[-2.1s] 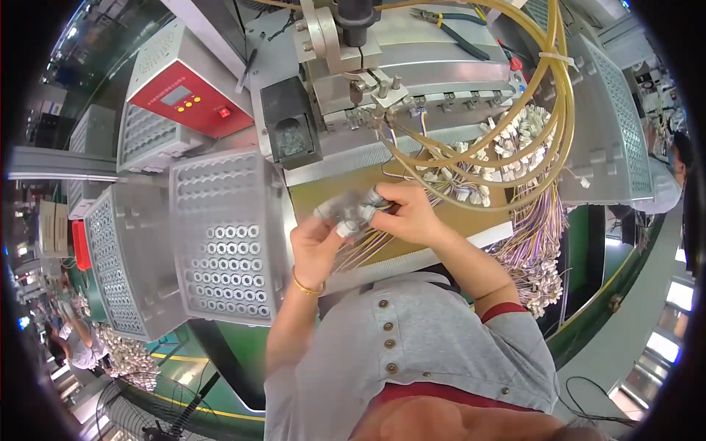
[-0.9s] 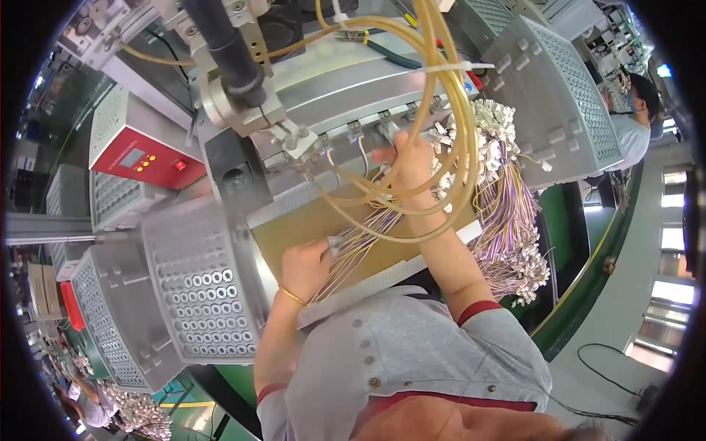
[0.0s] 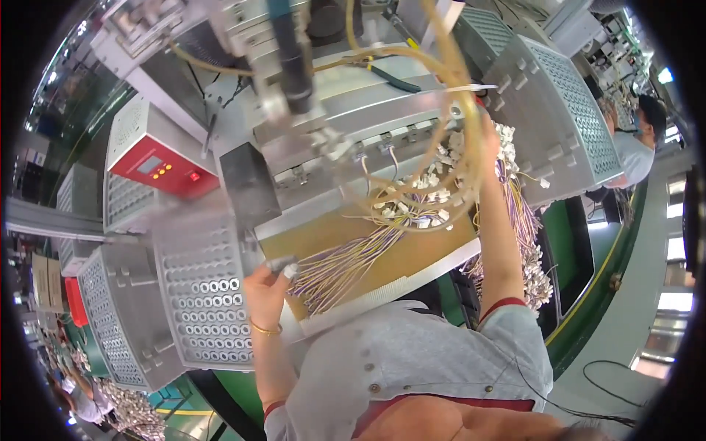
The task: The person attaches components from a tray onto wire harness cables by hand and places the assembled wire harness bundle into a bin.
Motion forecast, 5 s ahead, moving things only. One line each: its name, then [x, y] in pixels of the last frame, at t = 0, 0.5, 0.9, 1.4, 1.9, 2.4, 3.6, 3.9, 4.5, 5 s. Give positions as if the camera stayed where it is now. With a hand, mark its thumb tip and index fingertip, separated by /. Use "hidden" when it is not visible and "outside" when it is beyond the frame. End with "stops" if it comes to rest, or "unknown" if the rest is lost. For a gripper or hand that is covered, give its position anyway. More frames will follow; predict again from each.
purple and yellow wire harness: [336, 247] [354, 240] [346, 244] [359, 248] [355, 246] [429, 180] hidden hidden hidden hidden
small round metal motor: hidden hidden [228, 268] [320, 257] [322, 248] [425, 156] hidden hidden hidden hidden
left hand: [293, 270]/[290, 256] [223, 272]/[208, 267] [232, 274]/[225, 259] [320, 269]/[310, 244] [312, 251]/[316, 237] [344, 264]/[347, 250] [230, 279]/[216, 276] [206, 288]/[195, 281] [311, 271]/[300, 246] [316, 265]/[311, 248]
right hand: [466, 128]/[470, 120] [343, 248]/[337, 248] [333, 249]/[327, 244] [337, 255]/[341, 250] [339, 253]/[338, 249] [424, 160]/[424, 162] [326, 254]/[320, 250] [323, 253]/[321, 250] [329, 258]/[330, 252] [331, 267]/[337, 261]

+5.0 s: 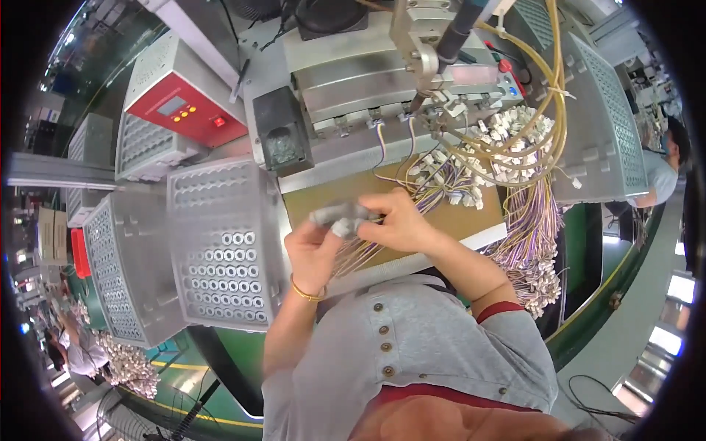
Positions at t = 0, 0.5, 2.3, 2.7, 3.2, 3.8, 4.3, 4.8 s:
purple and yellow wire harness: [381, 217] [439, 179] hidden hidden hidden hidden hidden hidden
purple and yellow wire harness: hidden hidden [365, 204] [380, 210] [375, 215] [386, 175] [374, 165] [363, 161]
small round metal motor: [349, 218] [418, 174] hidden hidden hidden hidden hidden hidden
small round metal motor: hidden hidden [234, 228] [335, 216] [341, 216] [366, 152] [349, 133] [344, 126]
left hand: [345, 226]/[342, 206] [365, 215]/[366, 198] [246, 230]/[236, 219] [335, 227]/[330, 203] [340, 225]/[337, 203] [353, 214]/[348, 195] [361, 228]/[357, 218] [296, 209]/[290, 195]
right hand: [361, 229]/[368, 223] [418, 177]/[420, 169] [355, 210]/[351, 205] [359, 216]/[359, 212] [358, 224]/[366, 218] [364, 156]/[373, 162] [354, 135]/[351, 144] [345, 191]/[342, 184]

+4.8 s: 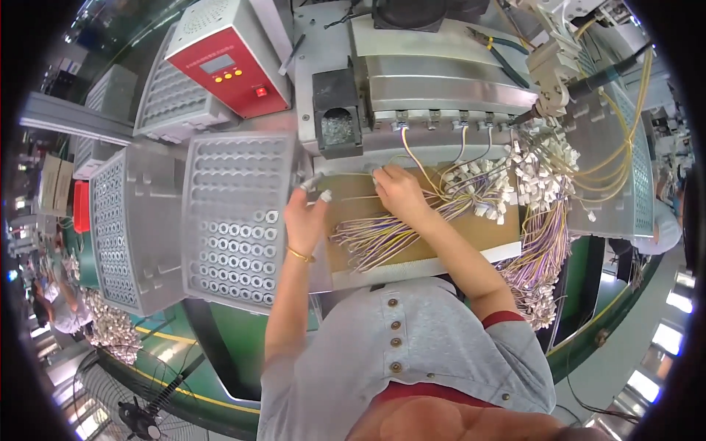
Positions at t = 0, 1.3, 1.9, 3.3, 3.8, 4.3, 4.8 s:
purple and yellow wire harness: [381, 196] [411, 203] [418, 206] [450, 169] [442, 158] stops
purple and yellow wire harness: hidden hidden hidden [382, 194] [409, 195] [431, 207] [428, 207]
small round metal motor: hidden [355, 205] [376, 208] [440, 135] [434, 119] stops
small round metal motor: hidden hidden hidden hidden hidden [254, 222] [356, 207]
left hand: [327, 193]/[322, 178] [354, 214]/[346, 187] [370, 224]/[364, 192] [335, 198]/[332, 180] [347, 210]/[342, 191] [260, 221]/[251, 212] [353, 212]/[348, 188]
right hand: [379, 184]/[379, 177] [379, 210]/[382, 206] [390, 210]/[399, 207] [443, 138]/[441, 142] [410, 197]/[415, 193] [408, 205]/[407, 196] [398, 212]/[402, 207]

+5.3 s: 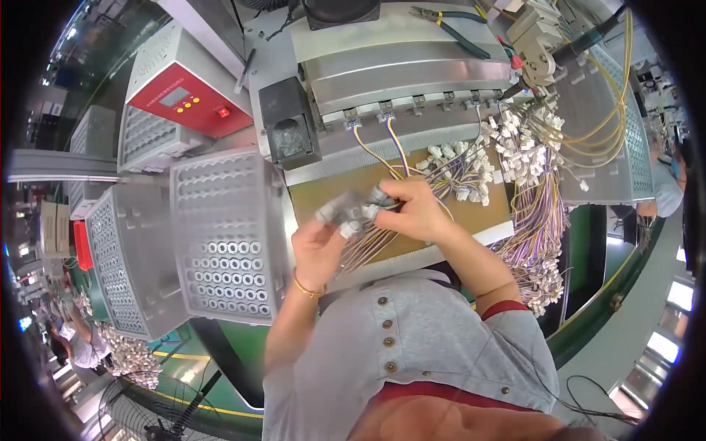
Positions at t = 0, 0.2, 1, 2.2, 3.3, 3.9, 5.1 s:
purple and yellow wire harness: [403, 204] [406, 204] [430, 216] [441, 162] hidden hidden hidden
purple and yellow wire harness: hidden hidden hidden hidden [362, 202] [390, 224] [391, 214]
small round metal motor: [351, 213] [348, 212] [383, 211] [427, 122] hidden hidden hidden
left hand: [352, 227]/[344, 195] [355, 226]/[346, 194] [375, 221]/[378, 195] [382, 204]/[384, 193] [317, 238]/[315, 222] [194, 252]/[180, 255] [346, 237]/[337, 205]
right hand: [372, 210]/[384, 209] [376, 209]/[388, 209] [401, 216]/[416, 212] [433, 122]/[426, 127] [374, 211]/[359, 201] [365, 235]/[368, 231] [369, 220]/[370, 215]

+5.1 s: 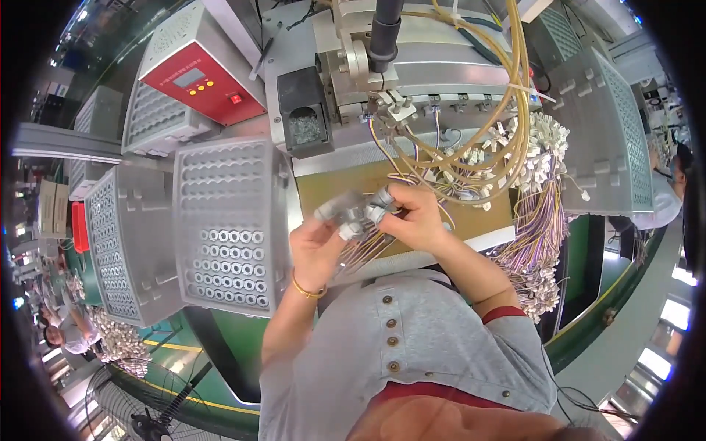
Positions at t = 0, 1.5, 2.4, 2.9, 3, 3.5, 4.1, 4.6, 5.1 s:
purple and yellow wire harness: [399, 209] [404, 214] [473, 158] hidden hidden hidden hidden hidden hidden
purple and yellow wire harness: hidden hidden [371, 192] [364, 193] [378, 202] [397, 229] [395, 215] [395, 221] [423, 201]
small round metal motor: [353, 214] [366, 209] [468, 124] hidden hidden hidden hidden hidden hidden
small round metal motor: hidden hidden hidden hidden hidden hidden [342, 216] [363, 218] [395, 199]
left hand: [354, 230]/[347, 197] [359, 212]/[363, 197] [310, 214]/[308, 198] [302, 230]/[303, 215] [308, 235]/[312, 221] [204, 236]/[190, 242] [339, 226]/[332, 198] [360, 227]/[358, 206] [387, 214]/[388, 193]
right hand: [377, 215]/[378, 209] [381, 220]/[386, 215] [473, 125]/[473, 131] [454, 173]/[451, 167] [386, 211]/[384, 199] [377, 238]/[387, 234] [370, 217]/[374, 212] [377, 230]/[388, 223] [407, 203]/[404, 193]

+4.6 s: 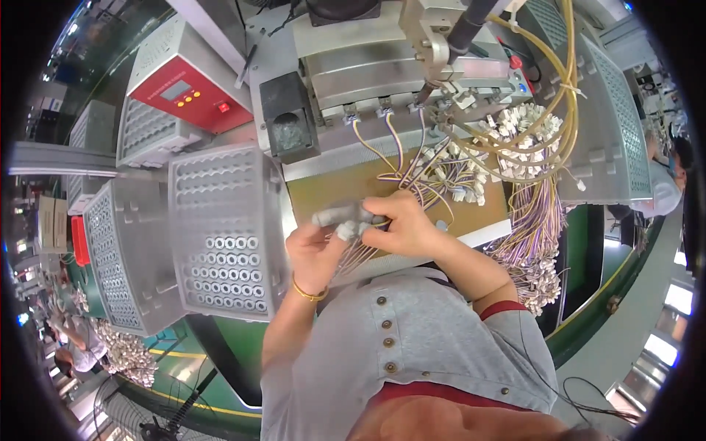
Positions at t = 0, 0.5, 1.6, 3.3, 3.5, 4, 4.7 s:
purple and yellow wire harness: [384, 223] [412, 200] hidden hidden hidden hidden hidden
purple and yellow wire harness: hidden hidden [370, 200] [393, 208] [387, 206] [447, 183] [494, 138]
small round metal motor: [351, 220] [384, 200] hidden hidden hidden hidden hidden
small round metal motor: hidden hidden hidden [346, 215] [354, 212] [425, 171] hidden
left hand: [349, 230]/[346, 209] [376, 215]/[376, 194] [297, 226]/[301, 211] [348, 222]/[339, 193] [350, 221]/[345, 198] [364, 207]/[370, 182] [297, 216]/[295, 201]
right hand: [366, 233]/[377, 224] [396, 204]/[393, 193] [448, 166]/[447, 153] [366, 214]/[374, 211] [366, 218]/[373, 215] [426, 173]/[425, 162] [511, 108]/[505, 110]

